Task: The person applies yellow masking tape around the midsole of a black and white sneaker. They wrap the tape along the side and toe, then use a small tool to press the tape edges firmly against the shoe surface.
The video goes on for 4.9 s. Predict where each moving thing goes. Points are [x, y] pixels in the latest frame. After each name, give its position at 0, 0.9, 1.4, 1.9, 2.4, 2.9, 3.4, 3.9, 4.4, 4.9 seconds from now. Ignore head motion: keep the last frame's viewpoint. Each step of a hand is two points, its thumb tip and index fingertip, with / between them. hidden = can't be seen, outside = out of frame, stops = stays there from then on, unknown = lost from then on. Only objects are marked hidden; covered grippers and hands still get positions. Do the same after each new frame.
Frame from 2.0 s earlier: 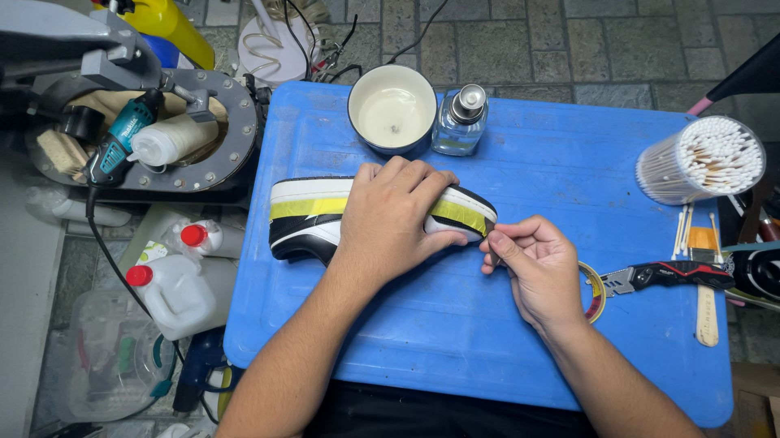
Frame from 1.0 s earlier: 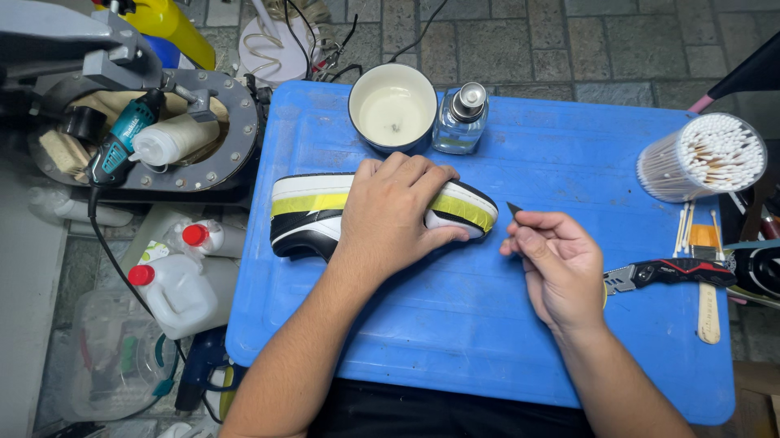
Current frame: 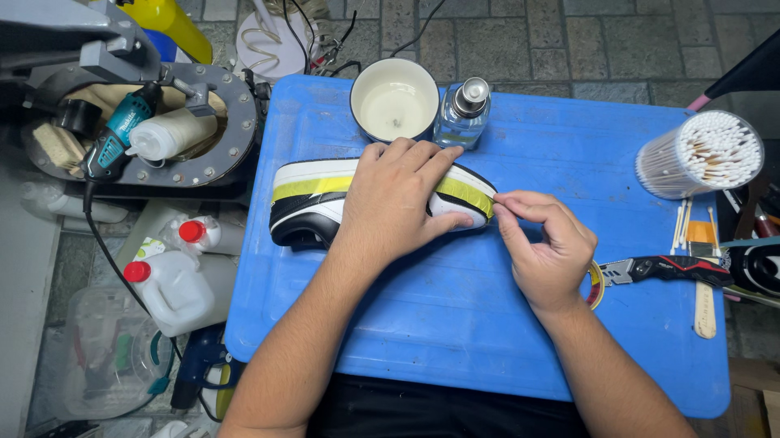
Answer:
black and white sneaker: [375, 203] [377, 200] [377, 201] [378, 200] [380, 199] [372, 209] [378, 209] [376, 207] [355, 206] [356, 207]
small dark blade tool: [497, 201] [503, 213] [500, 218] [499, 220] [508, 219] [531, 230] [516, 253] [509, 203] [467, 254] [461, 263]
yellow masking tape roll: [590, 285] [590, 285] [590, 285] [590, 285] [590, 285] [559, 287] [560, 259] [536, 203] stops
left hand: [473, 228]/[454, 147] [473, 227]/[454, 145] [472, 227]/[453, 145] [474, 228]/[453, 145] [473, 221]/[454, 145] [462, 217]/[447, 162] [451, 219]/[445, 193] [465, 279]/[465, 204] [436, 290]/[444, 231] [437, 287]/[443, 233]
right hand: [500, 206]/[509, 209] [504, 216]/[515, 227] [501, 223]/[516, 240] [499, 226]/[515, 244] [509, 228]/[522, 237] [530, 238]/[538, 233] [516, 260]/[526, 258] [513, 210]/[523, 209] [476, 256]/[474, 248] [464, 261]/[463, 260]

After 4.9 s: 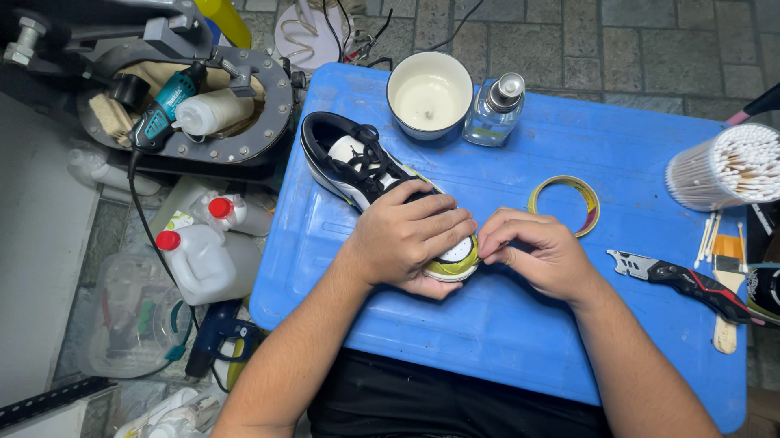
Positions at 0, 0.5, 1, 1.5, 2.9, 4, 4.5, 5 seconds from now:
small dark blade tool: [484, 258] [485, 255] [488, 250] [488, 249] [489, 247] stops
left hand: [459, 279]/[470, 225] [462, 277]/[471, 224] [466, 274]/[473, 219] [469, 274]/[475, 218] [470, 273]/[477, 217] stops
right hand: [487, 256]/[487, 256] [490, 250]/[489, 251] [494, 247]/[493, 247] [494, 246]/[493, 246] [493, 244]/[493, 241] [494, 244]/[495, 244] stops

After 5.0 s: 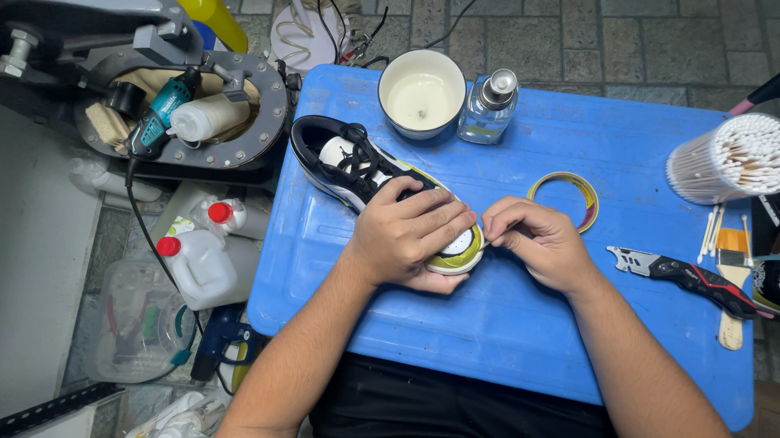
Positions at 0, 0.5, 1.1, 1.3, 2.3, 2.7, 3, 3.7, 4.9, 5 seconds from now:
black and white sneaker: [384, 192] [384, 192] [385, 193] [388, 192] [391, 174] stops
small dark blade tool: [487, 243] [490, 243] [490, 243] [490, 242] [503, 225] [496, 222] [485, 227] [486, 227] [481, 234] [482, 235]
left hand: [467, 268]/[472, 215] [468, 266]/[473, 214] [469, 267]/[474, 213] [470, 268]/[475, 215] [468, 254]/[470, 214] [460, 258]/[452, 222] [463, 262]/[450, 224] [472, 264]/[448, 223] [470, 265]/[442, 232] [469, 266]/[443, 232]
right hand: [493, 239]/[495, 238] [496, 237]/[497, 237] [496, 237]/[493, 239] [495, 237]/[492, 236] [502, 240]/[500, 224] [494, 237]/[492, 223] [484, 242]/[482, 226] [483, 241]/[478, 232] [488, 232]/[485, 227] [488, 231]/[486, 227]

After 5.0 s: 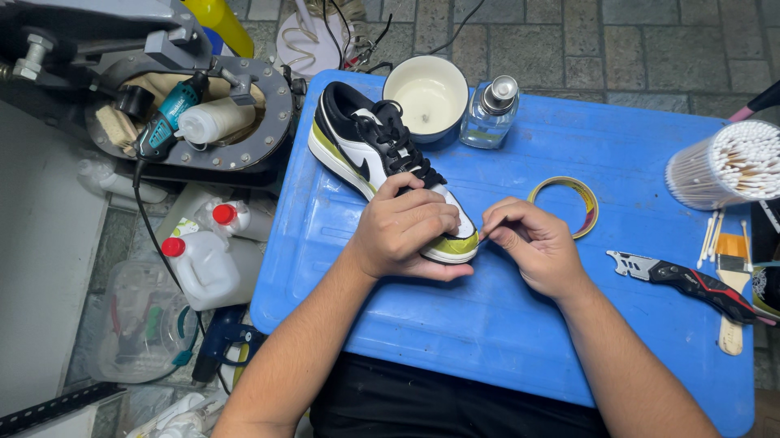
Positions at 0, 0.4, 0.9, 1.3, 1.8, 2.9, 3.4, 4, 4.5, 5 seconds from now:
black and white sneaker: [391, 174] [391, 176] [400, 164] [371, 174] [348, 172] stops
small dark blade tool: [485, 236] [485, 236] [476, 235] [438, 235] [418, 236] stops
left hand: [473, 266]/[447, 232] [472, 268]/[447, 232] [437, 257]/[445, 232] [420, 273]/[410, 238] [408, 266]/[393, 234] [408, 268]/[390, 235] [408, 266]/[390, 233] [408, 265]/[390, 232] [411, 276]/[390, 235] [414, 274]/[390, 234]
right hand: [492, 233]/[489, 229] [492, 231]/[490, 228] [490, 235]/[485, 229] [438, 248]/[436, 237] [420, 248]/[414, 238] [416, 243]/[410, 236] [421, 244]/[416, 236] stops

